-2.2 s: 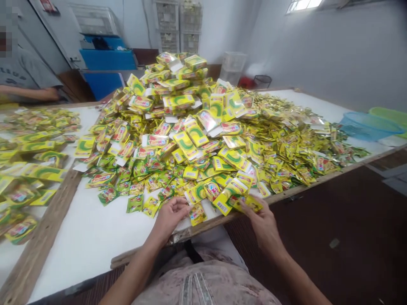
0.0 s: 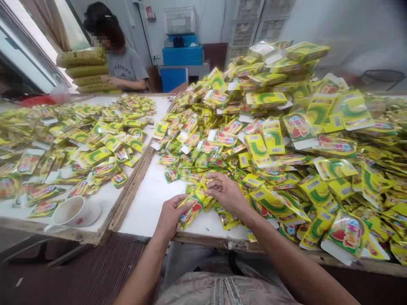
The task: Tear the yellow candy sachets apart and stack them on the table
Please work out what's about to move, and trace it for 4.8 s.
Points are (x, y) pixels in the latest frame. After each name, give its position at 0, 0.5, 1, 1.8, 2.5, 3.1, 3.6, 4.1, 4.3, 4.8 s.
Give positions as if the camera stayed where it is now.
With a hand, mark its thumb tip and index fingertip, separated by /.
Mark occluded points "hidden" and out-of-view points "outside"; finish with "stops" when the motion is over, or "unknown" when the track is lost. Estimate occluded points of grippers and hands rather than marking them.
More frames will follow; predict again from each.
bunch of yellow candy sachets: (203, 191) (198, 199) (198, 200) hidden hidden hidden hidden hidden hidden hidden
bunch of yellow candy sachets: hidden hidden hidden hidden hidden (199, 192) (197, 201) (214, 199) (242, 211) (229, 221)
left hand: (195, 204)/(193, 198) (191, 205)/(189, 199) (191, 206)/(189, 200) (190, 210)/(190, 201) (180, 184)/(174, 184) (189, 199)/(182, 199) (191, 197)/(185, 196) (211, 201)/(202, 193) (222, 203)/(215, 196) (209, 194)/(212, 199)
right hand: (202, 192)/(202, 182) (200, 198)/(203, 188) (201, 203)/(204, 190) (191, 211)/(190, 193) (198, 181)/(193, 177) (203, 188)/(203, 182) (197, 199)/(202, 197) (213, 200)/(216, 194) (253, 218)/(254, 213) (246, 223)/(232, 221)

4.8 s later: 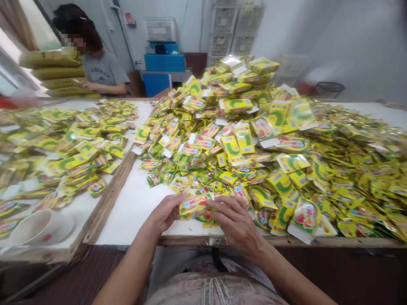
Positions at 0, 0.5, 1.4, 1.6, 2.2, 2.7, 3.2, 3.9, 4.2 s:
bunch of yellow candy sachets: (207, 217) (194, 192) (178, 193) hidden hidden hidden hidden hidden hidden
yellow watermelon candy box: (195, 204) (172, 208) (168, 212) (166, 211) (119, 183) (80, 184) stops
left hand: (188, 193)/(192, 199) (168, 205)/(166, 199) (168, 204)/(166, 198) (165, 201)/(164, 196) (124, 182)/(118, 179) (156, 178)/(149, 177) unknown
right hand: (221, 217)/(209, 217) (191, 191)/(191, 187) (177, 197)/(175, 185) (177, 199)/(175, 185) (176, 187)/(174, 181) (181, 193)/(173, 188) (174, 181)/(175, 178) (178, 182)/(180, 179) (180, 184)/(181, 174)

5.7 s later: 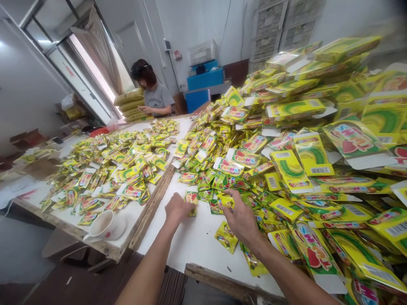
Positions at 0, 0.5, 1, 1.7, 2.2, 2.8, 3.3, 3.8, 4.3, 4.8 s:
bunch of yellow candy sachets: (223, 202) (228, 197) (224, 207) (217, 211) hidden hidden hidden hidden hidden hidden
yellow watermelon candy box: (191, 202) (200, 217) (203, 228) (203, 226) (205, 230) hidden hidden hidden hidden hidden
bunch of yellow candy sachets: hidden hidden hidden hidden hidden hidden (217, 211) (215, 216) (223, 203) (223, 204)
left hand: (196, 203)/(182, 198) (201, 217)/(201, 216) (207, 223)/(207, 222) (208, 222)/(208, 212) (211, 223)/(210, 215) (164, 180)/(152, 175) (209, 204)/(203, 202) (215, 212)/(210, 210) (184, 167)/(182, 164) (181, 146)/(176, 145)
right hand: (223, 204)/(223, 193) (226, 198)/(228, 189) (223, 209)/(222, 200) (218, 211)/(215, 198) (218, 219)/(209, 199) (225, 238)/(225, 222) (221, 205)/(223, 205) (216, 208)/(218, 207) (221, 202)/(226, 207) (223, 202)/(223, 205)

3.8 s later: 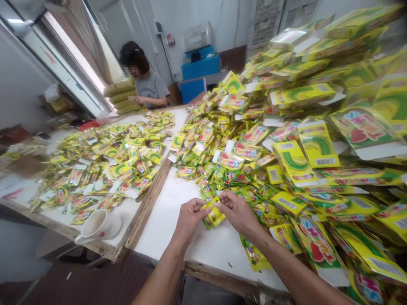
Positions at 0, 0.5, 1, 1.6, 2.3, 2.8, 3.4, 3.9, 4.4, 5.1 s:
bunch of yellow candy sachets: (214, 213) (221, 199) (222, 199) (216, 208) (221, 199) (221, 198) hidden hidden hidden hidden
yellow watermelon candy box: (177, 142) (177, 142) (177, 140) (189, 207) (200, 217) (208, 221) (202, 230) hidden hidden hidden
left hand: (214, 208)/(208, 206) (180, 161)/(177, 158) (176, 139)/(171, 138) (174, 191)/(176, 184) (202, 214)/(200, 209) (210, 215)/(206, 209) (211, 220)/(209, 215) (156, 166)/(146, 158) (194, 182)/(193, 177) (212, 201)/(211, 194)
right hand: (214, 204)/(216, 202) (220, 197)/(225, 203) (221, 197)/(221, 200) (216, 207)/(217, 208) (220, 200)/(223, 201) (219, 200)/(220, 198) (204, 215)/(205, 230) (214, 205)/(213, 195) (222, 197)/(216, 195) (215, 199)/(220, 196)

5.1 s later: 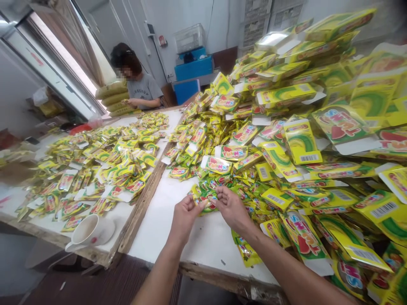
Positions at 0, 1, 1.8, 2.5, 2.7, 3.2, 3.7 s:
bunch of green candy sachets: (205, 197) (211, 200) (215, 200) (216, 196) (213, 196) (212, 201) (209, 201)
yellow watermelon candy box: hidden hidden (173, 155) (190, 209) (194, 216) (198, 222) (196, 222)
right hand: (209, 199)/(214, 196) (211, 200)/(210, 187) (214, 198)/(211, 192) (216, 193)/(220, 191) (215, 195)/(216, 191) (213, 198)/(213, 193) (208, 203)/(209, 196)

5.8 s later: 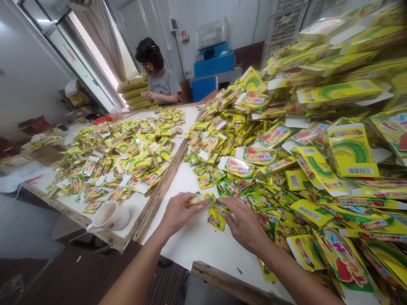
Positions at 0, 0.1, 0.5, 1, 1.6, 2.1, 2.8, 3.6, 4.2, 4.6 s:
yellow watermelon candy box: (200, 200) (188, 189) (186, 181) (186, 181) (186, 181) (186, 181) (186, 181) (191, 209) (201, 212) (211, 222)
bunch of yellow and green candy sachets: (217, 217) (217, 215) (220, 213) (219, 212) (216, 214) (226, 218) (227, 208) (231, 207) (241, 196) (235, 207)
left hand: (199, 206)/(198, 198) (189, 195)/(184, 187) (192, 191)/(186, 183) (217, 215)/(212, 211) (214, 207)/(207, 207) (221, 205)/(220, 203) (224, 204)/(219, 205) (187, 190)/(174, 188) (201, 218)/(201, 213) (210, 221)/(212, 218)
right hand: (222, 211)/(216, 201) (217, 220)/(211, 208) (227, 222)/(216, 211) (228, 208)/(224, 199) (224, 208)/(215, 204) (222, 208)/(218, 206) (226, 205)/(224, 204) (232, 203)/(231, 199) (238, 195)/(235, 191) (231, 208)/(227, 204)

